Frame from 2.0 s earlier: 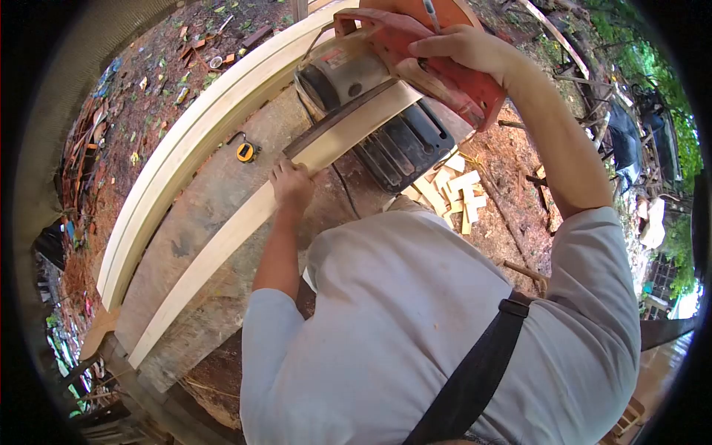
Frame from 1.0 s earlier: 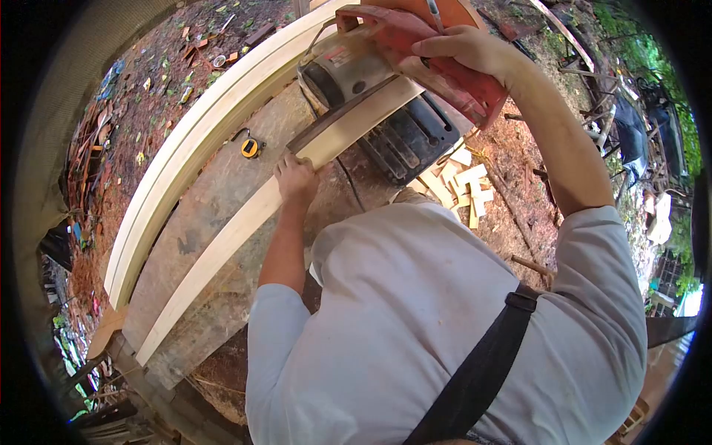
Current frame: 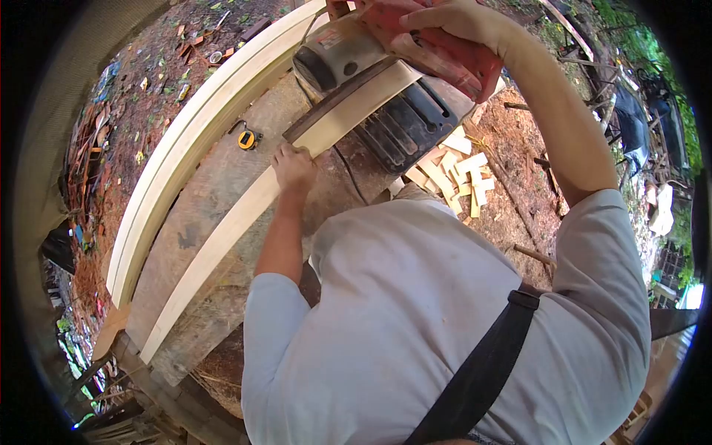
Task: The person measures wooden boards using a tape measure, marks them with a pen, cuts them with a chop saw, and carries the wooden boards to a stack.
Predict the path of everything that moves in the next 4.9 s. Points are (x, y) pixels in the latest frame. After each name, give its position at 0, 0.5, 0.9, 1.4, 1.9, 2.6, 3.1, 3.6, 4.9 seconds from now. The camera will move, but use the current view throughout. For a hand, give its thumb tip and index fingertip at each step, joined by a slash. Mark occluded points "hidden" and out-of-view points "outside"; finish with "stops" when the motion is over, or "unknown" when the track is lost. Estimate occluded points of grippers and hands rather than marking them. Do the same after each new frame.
long pale wooden board: (256, 199) (255, 200) (251, 204) (240, 225) (260, 241) (247, 270) stops
orange chop saw: (395, 28) (398, 33) (397, 39) (387, 20) outside outside outside outside outside
short wooden offcut: hidden hidden hidden hidden (448, 59) (464, 64) (515, 116) (466, 150) hidden
left hand: (325, 155)/(300, 153) (326, 155)/(300, 153) (326, 155)/(301, 152) (316, 166)/(299, 157) (312, 210)/(296, 205) (366, 285)/(364, 288) (341, 260)/(339, 266) outside (220, 133)/(214, 137)
right hand: (410, 24)/(420, 36) (407, 31)/(410, 40) (416, 45)/(418, 51) (426, 33)/(429, 26) (563, 33)/(556, 39) (453, 80)/(451, 83) (519, 146)/(519, 141) (529, 179)/(526, 183) (509, 198)/(507, 204)

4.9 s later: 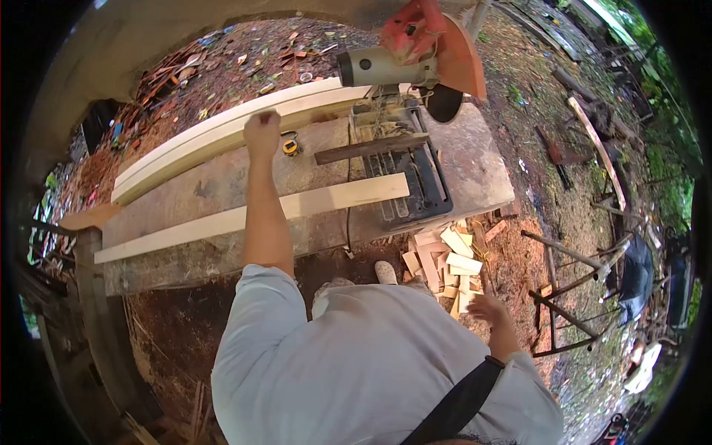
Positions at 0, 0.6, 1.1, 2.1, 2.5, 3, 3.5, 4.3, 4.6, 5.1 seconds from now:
long pale wooden board: (239, 219) (239, 219) (187, 242) (183, 234) (167, 236) (145, 237) (144, 206) (182, 129) (201, 126) (197, 129)
white and blue pen: hidden (332, 234) hidden hidden hidden hidden (143, 205) (201, 190) stops
left hand: (277, 122)/(272, 123) (310, 295)/(305, 301) (348, 394)/(352, 396) (222, 335)/(226, 336) (132, 271)/(131, 267) (122, 249)/(123, 244) (97, 241)/(96, 231) (158, 152)/(158, 140) (170, 152)/(170, 140) (174, 149)/(175, 142)
right hand: (477, 297)/(473, 302) (323, 237)/(314, 218) (274, 221)/(263, 199) (290, 218)/(285, 198) (240, 236)/(237, 209) (175, 239)/(175, 218) (144, 213)/(144, 191) (204, 183)/(209, 177) stops

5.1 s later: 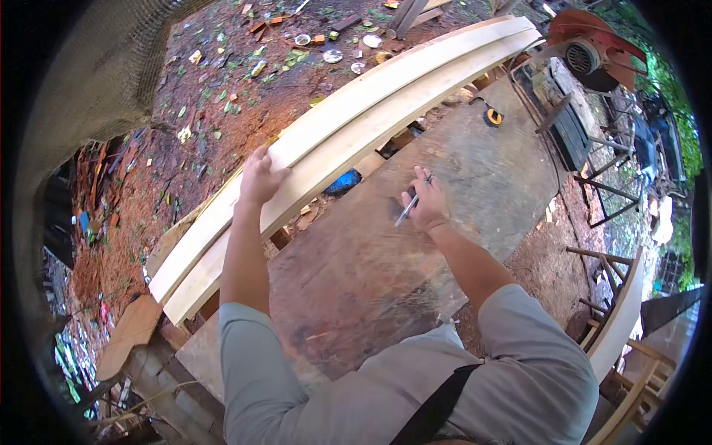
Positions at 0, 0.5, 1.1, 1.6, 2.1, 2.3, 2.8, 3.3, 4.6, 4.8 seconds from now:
long pale wooden board: (323, 120) (227, 226) (227, 226) (227, 226) (227, 226) hidden hidden hidden hidden hidden
white and blue pen: (408, 207) (410, 204) (410, 203) (329, 360) (290, 426) outside hidden hidden hidden hidden
left hand: (287, 171)/(272, 161) (299, 285)/(285, 277) (400, 405)/(403, 405) (408, 424)/(412, 420) (423, 425)/(427, 421) (415, 433)/(421, 428) outside outside outside outside
right hand: (406, 195)/(414, 186) (406, 194)/(412, 184) (409, 211)/(414, 194) (360, 346)/(359, 334) (294, 429)/(291, 424) outside (302, 441)/(302, 437) outside (293, 442)/(300, 440) outside/(302, 443)

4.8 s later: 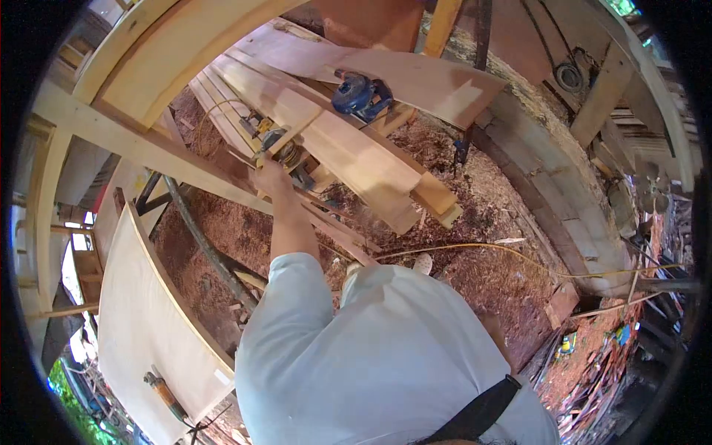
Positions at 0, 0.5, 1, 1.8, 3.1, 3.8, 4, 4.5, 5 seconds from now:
white and blue pen: hidden hidden hidden hidden hidden (395, 171) (385, 178) (383, 185) (385, 188)
thin wooden stick: (291, 132) (278, 130) (267, 139) (266, 153) stops
left hand: (272, 154)/(265, 159) (269, 152)/(262, 154) (275, 165)/(274, 164) (276, 147)/(258, 150) (304, 145)/(291, 144) (379, 188)/(378, 186) (383, 187)/(383, 189) (372, 176)/(368, 178) (368, 176)/(369, 179)
right hand: (478, 313)/(472, 317) (491, 300)/(489, 296) (482, 306)/(477, 308) (480, 305)/(481, 305) (491, 322)/(492, 313) (387, 177)/(387, 168) (388, 178)/(386, 169) (376, 189)/(376, 185) (381, 183)/(381, 187)

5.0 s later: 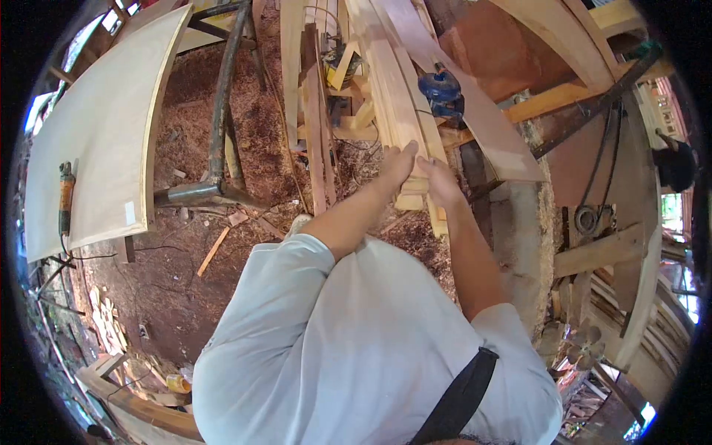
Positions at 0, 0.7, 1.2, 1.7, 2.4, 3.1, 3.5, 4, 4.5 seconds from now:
white and blue pen: (427, 161) (431, 164) (420, 170) (478, 235) hidden hidden hidden hidden hidden
bundle of long wooden boards: (384, 72) (413, 63) (399, 74) (438, 90) (429, 94) (426, 95) (440, 178) (456, 354) (426, 355)
left hand: (412, 145)/(405, 150) (415, 149)/(415, 157) (420, 154)/(408, 167) (426, 164)/(415, 171) (410, 143)/(402, 145) (409, 143)/(393, 147) (415, 234)/(390, 239) (412, 423)/(404, 420) (431, 423)/(400, 422)
right hand: (420, 158)/(415, 161) (426, 161)/(427, 169) (413, 165)/(415, 169) (475, 232)/(482, 226) (432, 316)/(430, 321) (439, 286)/(438, 289) (439, 265)/(431, 267) (441, 302)/(421, 309) (421, 251)/(396, 249)

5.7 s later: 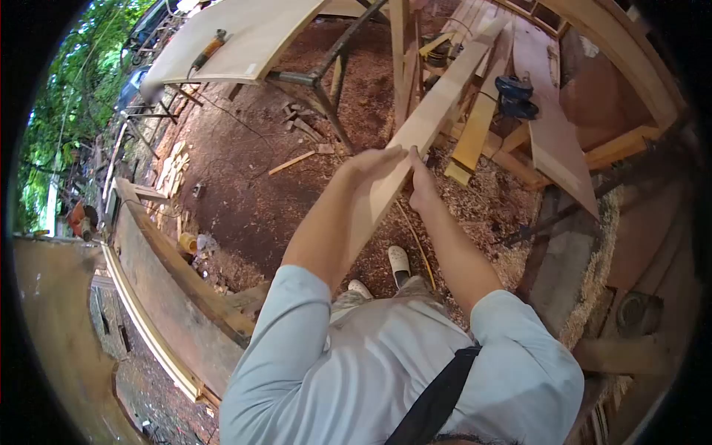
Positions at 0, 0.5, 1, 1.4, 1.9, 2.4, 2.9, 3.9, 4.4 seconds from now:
bundle of long wooden boards: (406, 145) (389, 212) (337, 290) (333, 326) (348, 343) (318, 383) (291, 383) (229, 344) (221, 339)
left hand: (402, 149)/(401, 163) (400, 188)/(407, 186) (287, 384)/(287, 367) (285, 419)/(279, 403) (319, 412)/(313, 401) outside/(305, 441) outside (339, 424)/(343, 421) (314, 417)/(325, 418)
right hand: (414, 148)/(402, 157) (420, 258)/(420, 263) (432, 188)/(412, 190) (435, 158)/(424, 156) (408, 236)/(388, 230) (335, 330)/(324, 323) (265, 342)/(259, 337) (188, 305)/(195, 311) (186, 306)/(199, 308)

